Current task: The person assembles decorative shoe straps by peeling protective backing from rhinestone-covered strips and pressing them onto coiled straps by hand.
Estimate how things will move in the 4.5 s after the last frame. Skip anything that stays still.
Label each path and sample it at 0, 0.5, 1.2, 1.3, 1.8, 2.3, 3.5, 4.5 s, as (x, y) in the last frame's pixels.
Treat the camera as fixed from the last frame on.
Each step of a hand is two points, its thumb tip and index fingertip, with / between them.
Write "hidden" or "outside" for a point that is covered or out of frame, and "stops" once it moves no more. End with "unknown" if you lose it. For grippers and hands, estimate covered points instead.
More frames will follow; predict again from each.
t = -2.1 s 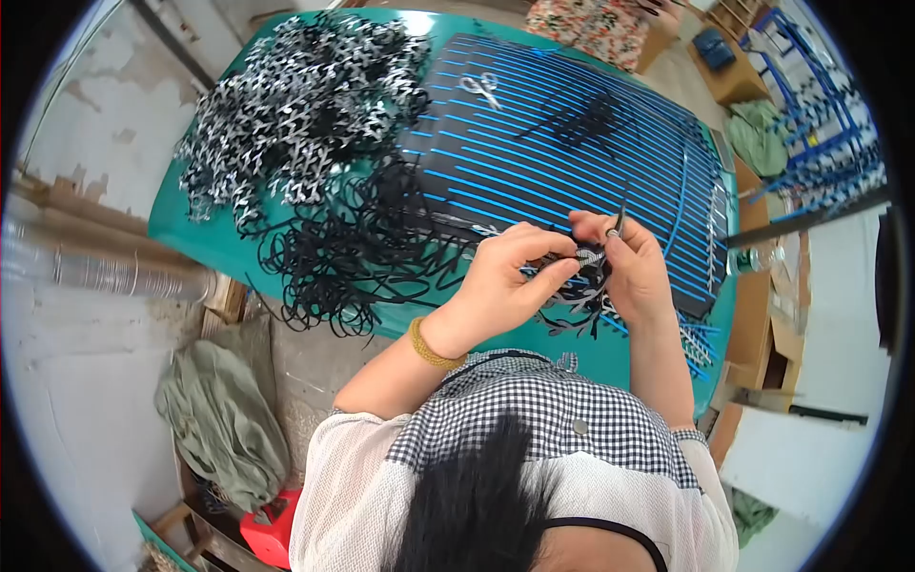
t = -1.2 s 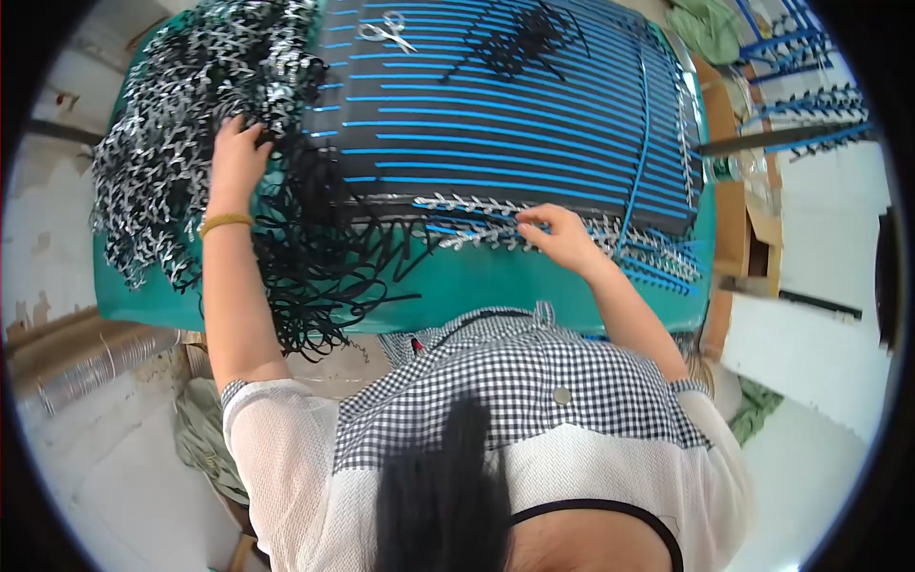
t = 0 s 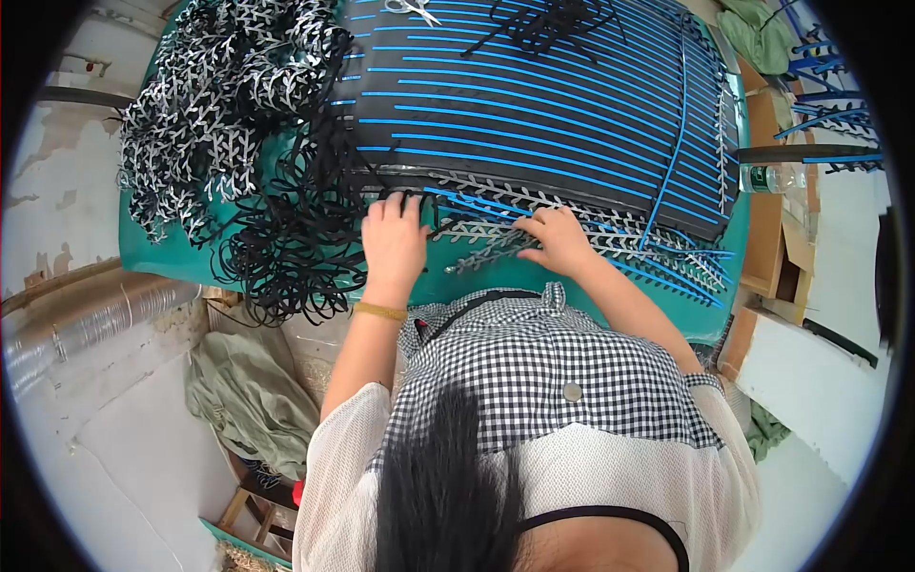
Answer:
black coiled strap: hidden hidden hidden hidden hidden (250, 300) (202, 324) (219, 290)
tangled pile of black straps: (300, 236) (300, 236) (300, 236) (300, 236) (300, 236) (290, 235) (281, 235) (312, 208)
left hand: (424, 227)/(415, 200) (403, 205)/(404, 193) (351, 296)/(357, 283) (352, 290)/(358, 276) (363, 309)/(358, 298) (252, 313)/(257, 301) (214, 350)/(209, 345) (183, 334)/(170, 329)
right hand: (525, 246)/(523, 229) (471, 235)/(467, 225) (411, 293)/(410, 287) (401, 299)/(399, 291) (360, 276)/(353, 263) (324, 300)/(303, 287) (230, 316)/(210, 306) (227, 293)/(218, 292)

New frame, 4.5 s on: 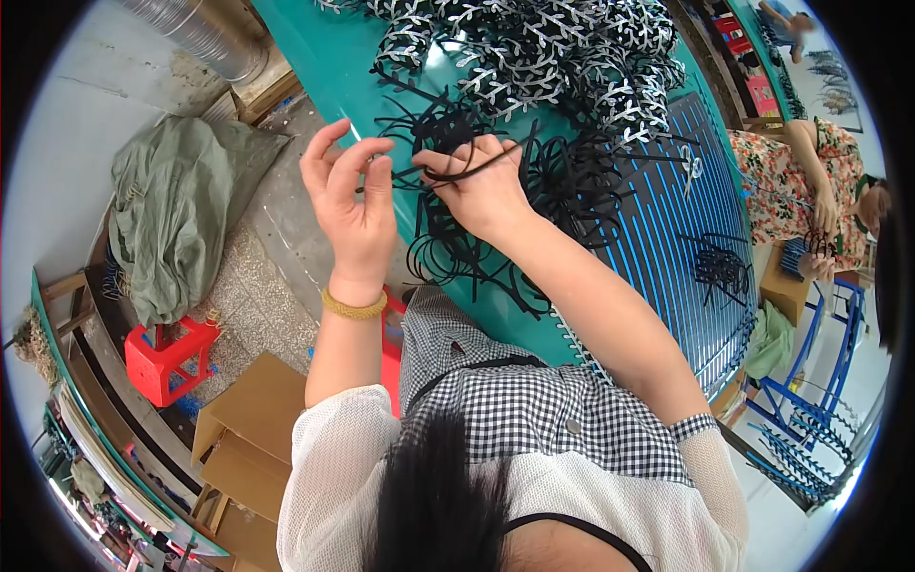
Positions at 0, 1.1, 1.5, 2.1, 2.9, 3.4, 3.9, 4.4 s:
black coiled strap: (429, 164) (447, 239) (323, 317) (674, 373) (642, 380) (630, 368) (665, 363) (661, 354)
blue-backed leaf strip: (693, 372) (693, 372) (693, 372) (693, 372) (693, 372) (691, 369) (716, 363) (707, 370)
tangled pile of black straps: (515, 193) (530, 218) (536, 213) stops
left hand: (381, 161)/(364, 129) (428, 222)/(434, 220) (228, 364)/(232, 320) (673, 319)/(691, 317) (634, 382)/(632, 382) (619, 387)/(616, 383) (656, 372)/(653, 374) (652, 364)/(650, 360)
right hand: (435, 178)/(425, 164) (473, 203)/(467, 191) (480, 182)/(483, 175) (703, 395)/(703, 375) (621, 421)/(628, 411) (645, 376)/(649, 380) (685, 403)/(690, 400) (682, 404)/(687, 401)

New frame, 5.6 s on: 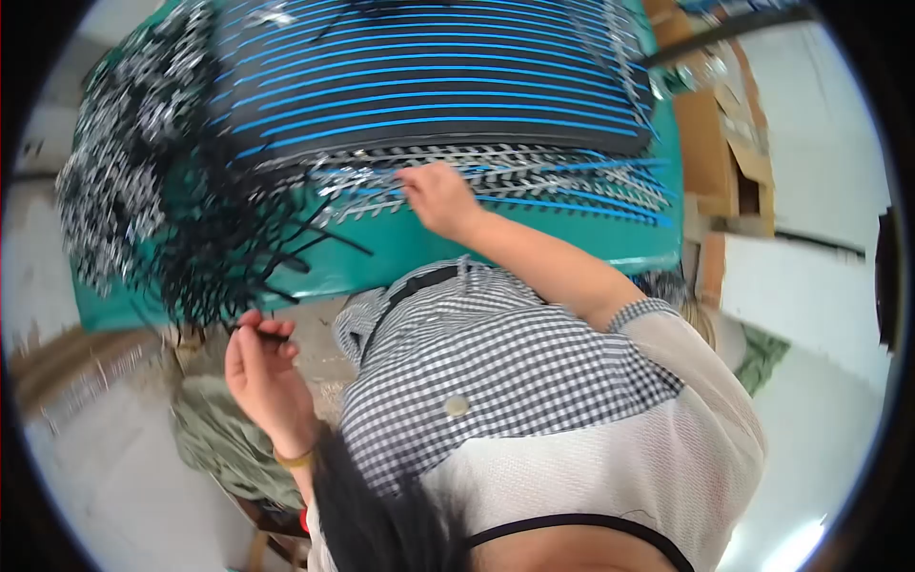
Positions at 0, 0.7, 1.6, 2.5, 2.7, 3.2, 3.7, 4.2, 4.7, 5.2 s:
black coiled strap: (290, 255) (422, 99) (344, 131) (550, 123) (588, 72) (632, 135) (633, 70) (666, 83) (763, 182) (856, 166)
rhinestone leaf strip: (465, 179) (549, 197) (484, 174) (610, 207) (564, 170) (689, 177) (676, 278) (718, 327) (722, 318) (747, 329)
blue protective backing strip: hidden hidden hidden hidden hidden hidden (672, 256) (713, 327) (724, 326) (758, 277)
left hand: (243, 332)/(253, 315) (336, 183)/(340, 156) (323, 164)/(317, 156) (494, 100)/(534, 123) (563, 131)/(554, 112) (620, 258)/(625, 226) (666, 313)/(677, 207) (650, 309)/(710, 335) (662, 376)/(722, 392) (722, 340)/(722, 357)
right hand: (409, 192)/(404, 180) (438, 228)/(464, 220) (481, 208)/(477, 200) (626, 243)/(645, 218) (572, 296)/(579, 254) (708, 280)/(737, 181) (664, 259)/(703, 225) (712, 367)/(763, 346) (707, 358)/(738, 363) (789, 259)/(790, 243)

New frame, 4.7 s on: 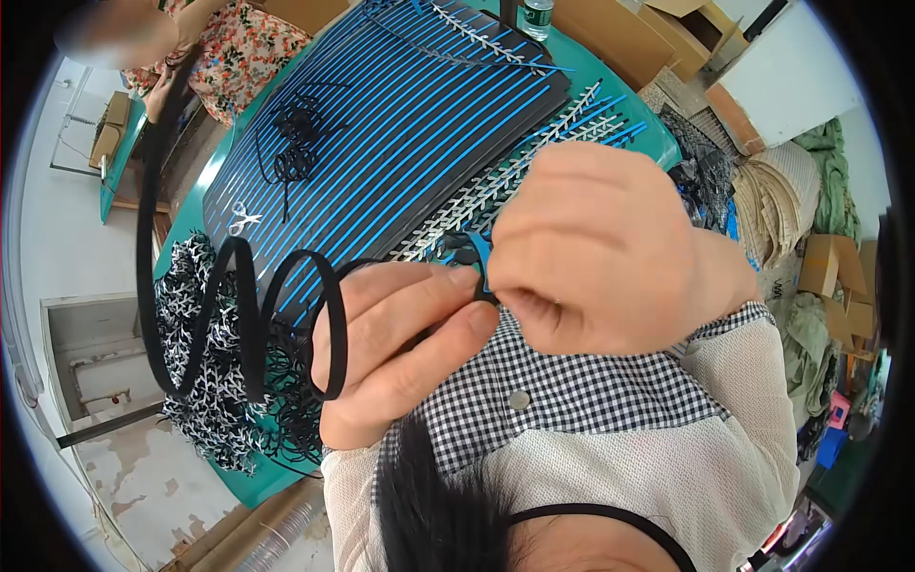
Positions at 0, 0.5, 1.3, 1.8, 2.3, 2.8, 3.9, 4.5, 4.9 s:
black coiled strap: (243, 307) (234, 272) (168, 247) (207, 208) (193, 208) (196, 233) (421, 197) (385, 196) (388, 124)
rhinestone leaf strip: (465, 255) (481, 246) (417, 241) (426, 216) (410, 224) (412, 240) (506, 238) (477, 229) (458, 224)
blue protective backing strip: (480, 255) (525, 172) (598, 244) (553, 255) (491, 256) (606, 262) hidden hidden hidden
left hand: (484, 318)/(485, 310) (400, 293)/(388, 308) (96, 268)/(98, 264) (128, 198)/(134, 196) (107, 206)/(109, 206) (135, 218)/(140, 217) (459, 189)/(438, 146) (366, 181)/(356, 120) (331, 184)/(367, 152)
right hand: (515, 279)/(518, 268) (559, 113)/(528, 109) (705, 238)/(701, 238) (612, 241)/(612, 238) (501, 262)/(503, 255) (630, 268)/(631, 266) (500, 223)/(480, 180) (433, 238)/(430, 200) (420, 233)/(418, 191)

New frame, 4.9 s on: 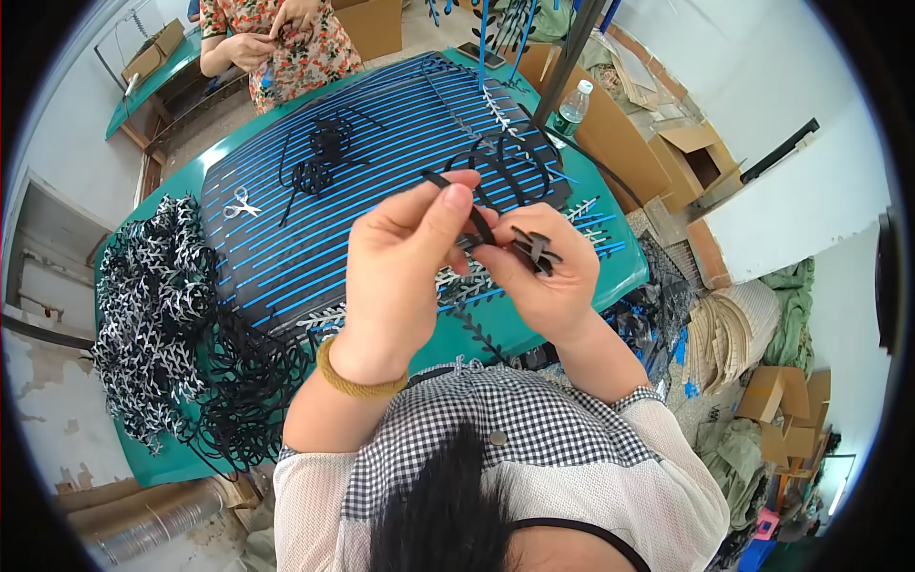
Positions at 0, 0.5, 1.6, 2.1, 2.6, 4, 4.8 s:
black coiled strap: (500, 172) (503, 175) (529, 198) (512, 214) (516, 227) (475, 152) (489, 163)
rhinestone leaf strip: (522, 257) (510, 256) (473, 286) (478, 299) (467, 302) (479, 237) (476, 243)
left hand: (456, 192)/(477, 184) (461, 205)/(468, 178) (426, 283)/(448, 272) (462, 315)/(454, 284) (440, 324)/(455, 293) (397, 190)/(427, 176) (382, 184)/(419, 176)
right hand: (480, 258)/(496, 227) (512, 270)/(516, 251) (472, 301)/(496, 282) (474, 298)/(483, 309) (474, 332)/(464, 311) (482, 274)/(509, 234) (490, 273)/(501, 231)

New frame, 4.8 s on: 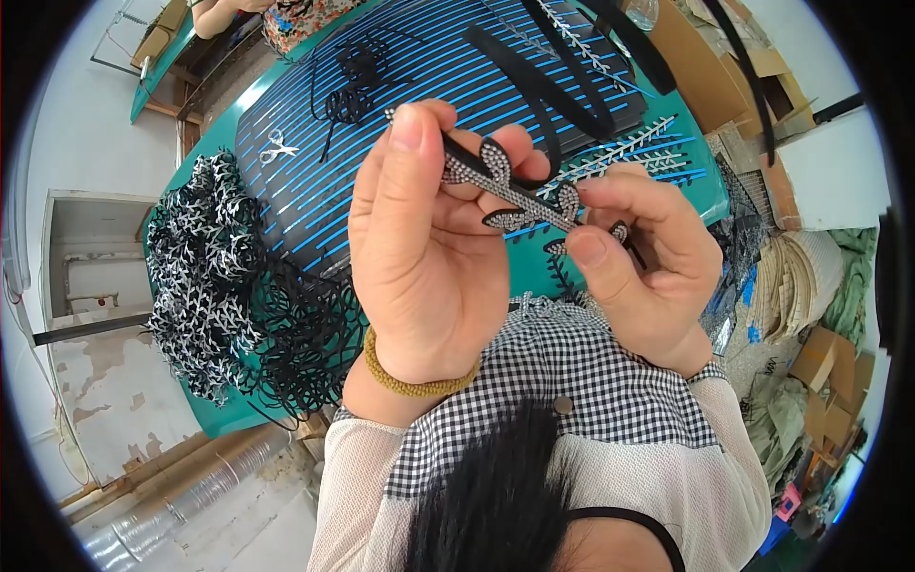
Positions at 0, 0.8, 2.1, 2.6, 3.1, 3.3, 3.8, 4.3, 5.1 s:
black coiled strap: (560, 79) (464, 91) (539, 93) (558, 93) (559, 60) (574, 55) (585, 76) (609, 50) (575, 38)
rhinestone leaf strip: (543, 212) (526, 180) (537, 210) (543, 213) (551, 177) (547, 197) (542, 232) (566, 163) (593, 209)
left hand: (378, 130)/(436, 108) (377, 122)/(424, 113) (370, 154)/(425, 160) (379, 154)/(440, 163) (355, 130)/(464, 133) (513, 160)/(470, 93) (422, 136)/(485, 187) (537, 175)/(553, 143) (453, 146)/(493, 110)
right hand: (565, 249)/(583, 185) (568, 204)/(579, 140) (544, 236)/(567, 162) (549, 249)/(562, 195) (570, 197)/(572, 179) (556, 217)/(566, 204) (556, 246)/(563, 224) (576, 192)/(578, 174) (620, 255)/(619, 213)

